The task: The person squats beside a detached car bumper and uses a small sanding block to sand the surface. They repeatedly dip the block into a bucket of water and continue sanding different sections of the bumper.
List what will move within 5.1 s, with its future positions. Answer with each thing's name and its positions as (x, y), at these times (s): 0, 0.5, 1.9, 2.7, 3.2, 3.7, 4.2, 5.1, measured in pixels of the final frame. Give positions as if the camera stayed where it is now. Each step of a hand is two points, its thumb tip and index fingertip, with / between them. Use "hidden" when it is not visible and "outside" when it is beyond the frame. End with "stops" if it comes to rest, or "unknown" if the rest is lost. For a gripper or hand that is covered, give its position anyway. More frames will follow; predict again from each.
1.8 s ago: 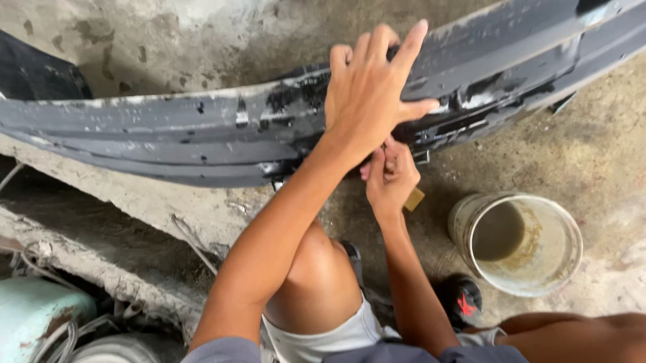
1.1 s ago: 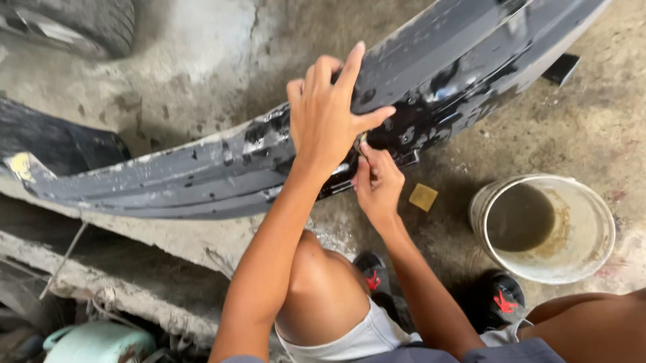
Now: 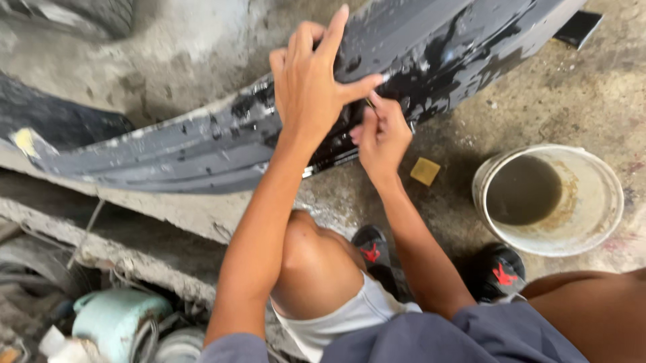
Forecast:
small black and yellow sanding block: (368, 106) (353, 116) (391, 102) (402, 102) (417, 78) (403, 102) (407, 95) hidden
left hand: (376, 82)/(343, 9) (377, 82)/(344, 9) (411, 65)/outside (430, 61)/outside (439, 55)/outside (446, 46)/outside (447, 42)/outside (451, 45)/outside
right hand: (362, 121)/(361, 109) (360, 125)/(358, 114) (385, 104)/(398, 93) (396, 98)/(401, 91) (406, 89)/(412, 82) (394, 97)/(399, 95) (396, 97)/(399, 96) (395, 78)/(403, 84)

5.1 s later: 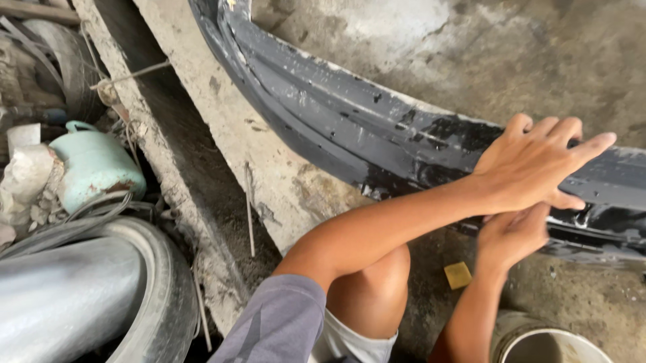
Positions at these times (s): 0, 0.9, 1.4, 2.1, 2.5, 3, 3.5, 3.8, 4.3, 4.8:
small black and yellow sanding block: hidden (528, 210) (524, 208) (519, 206) (505, 195) (497, 195) (508, 198) (522, 200) (544, 205) (540, 200)
left hand: (576, 205)/(607, 132) (580, 210)/(609, 135) (578, 207)/(608, 134) (565, 202)/(595, 131) (538, 194)/(574, 123) (532, 193)/(564, 122) (538, 198)/(569, 126) (552, 203)/(581, 131) (577, 201)/(607, 129) (578, 202)/(607, 129)
right hand: (513, 190)/(511, 198) (526, 186)/(517, 200) (525, 183)/(528, 188) (511, 199)/(507, 197) (500, 185)/(489, 190) (496, 194)/(507, 189) (495, 193)/(508, 191) (508, 192)/(515, 192) (529, 186)/(533, 189) (530, 188)/(532, 195)

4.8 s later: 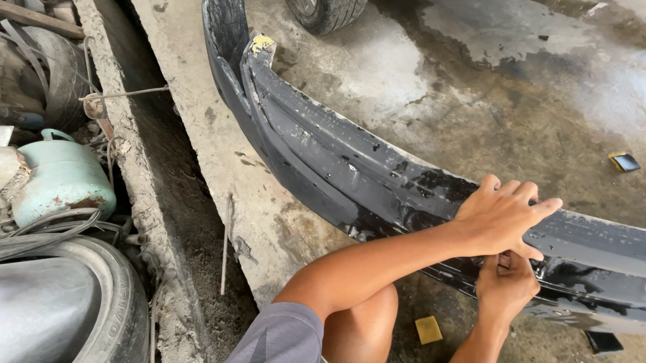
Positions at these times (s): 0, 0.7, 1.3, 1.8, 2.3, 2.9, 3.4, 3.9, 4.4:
small black and yellow sanding block: (504, 258) (495, 260) hidden hidden hidden hidden (449, 247) (438, 247) (442, 250)
left hand: (536, 263)/(556, 201) (537, 262)/(556, 201) (535, 265)/(553, 201) (516, 258)/(541, 199) (513, 257)/(536, 198) (510, 257)/(530, 200) (495, 243)/(518, 189) (493, 245)/(515, 191) (498, 249)/(520, 194)
right hand: (495, 247)/(496, 253) (485, 247)/(495, 251) (491, 240)/(491, 245) (477, 244)/(477, 249) (470, 238)/(471, 244) (463, 256)/(466, 249) (440, 246)/(449, 242) (429, 249)/(443, 248) (429, 248)/(455, 247)

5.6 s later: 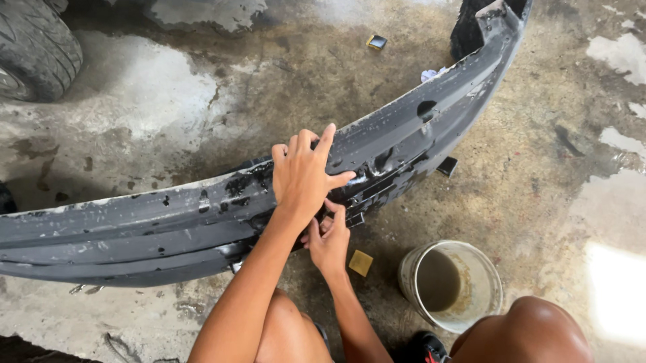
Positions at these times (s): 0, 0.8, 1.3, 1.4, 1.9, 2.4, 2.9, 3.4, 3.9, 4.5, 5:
small black and yellow sanding block: (322, 214) (356, 192) (350, 189) (351, 185) (344, 197) (359, 179) (358, 179) (352, 190) (363, 173) (356, 179) (340, 203)
left hand: (351, 178)/(331, 127) (365, 177)/(341, 125) (377, 161)/(355, 110) (377, 159)/(354, 107) (374, 161)/(352, 111) (374, 162)/(352, 114) (377, 160)/(354, 112) (376, 158)/(354, 112) (377, 159)/(355, 110) (371, 161)/(349, 111) (366, 168)/(345, 114)
right hand: (315, 214)/(328, 199) (340, 201)/(350, 186) (345, 186)/(347, 170) (344, 187)/(348, 170) (339, 196)/(349, 180) (346, 190)/(353, 171) (349, 189)/(356, 169) (348, 188)/(355, 169) (350, 185)/(357, 166) (344, 192)/(351, 173) (332, 206)/(335, 186)

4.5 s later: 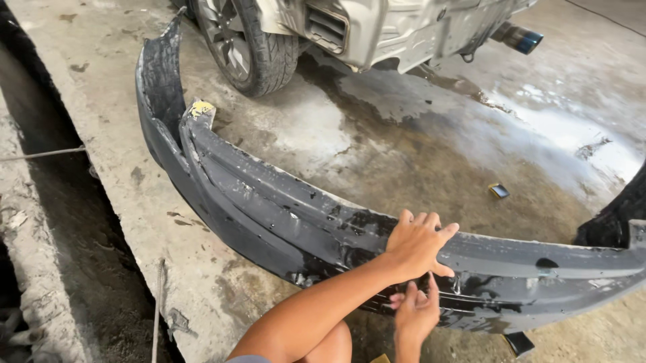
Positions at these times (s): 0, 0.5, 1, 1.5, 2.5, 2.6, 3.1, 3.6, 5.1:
small black and yellow sanding block: (421, 285) (397, 294) (381, 286) (413, 277) hidden hidden (477, 354) (429, 290) (408, 292)
left hand: (452, 278)/(457, 224) (445, 280)/(454, 225) (433, 273)/(442, 221) (422, 270)/(433, 216) (454, 286)/(458, 229) (456, 285)/(461, 227) (447, 283)/(456, 226) stops
right hand: (403, 288)/(418, 277) (389, 292)/(401, 277) (381, 285)/(395, 272) (400, 279)/(406, 273) (430, 361)/outside unknown

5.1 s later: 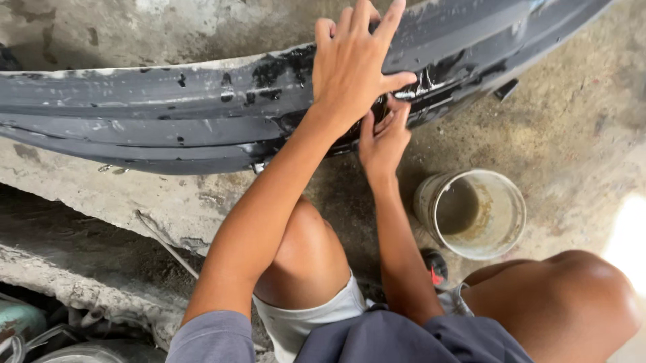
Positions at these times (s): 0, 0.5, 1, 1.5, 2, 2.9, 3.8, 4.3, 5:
small black and yellow sanding block: (381, 109) (381, 95) (378, 89) (375, 95) (385, 97) (394, 91) stops
left hand: (411, 83)/outside outside/(488, 264) outside outside/(466, 347) outside/(488, 315) outside/(496, 288) (473, 352)/(471, 294) (477, 354)/(474, 305) (462, 348)/(459, 314)
right hand: (365, 116)/(381, 108) (368, 101)/(385, 88) (365, 98)/(384, 84) (363, 99)/(381, 85) (371, 99)/(390, 86) (379, 97)/(399, 86) stops

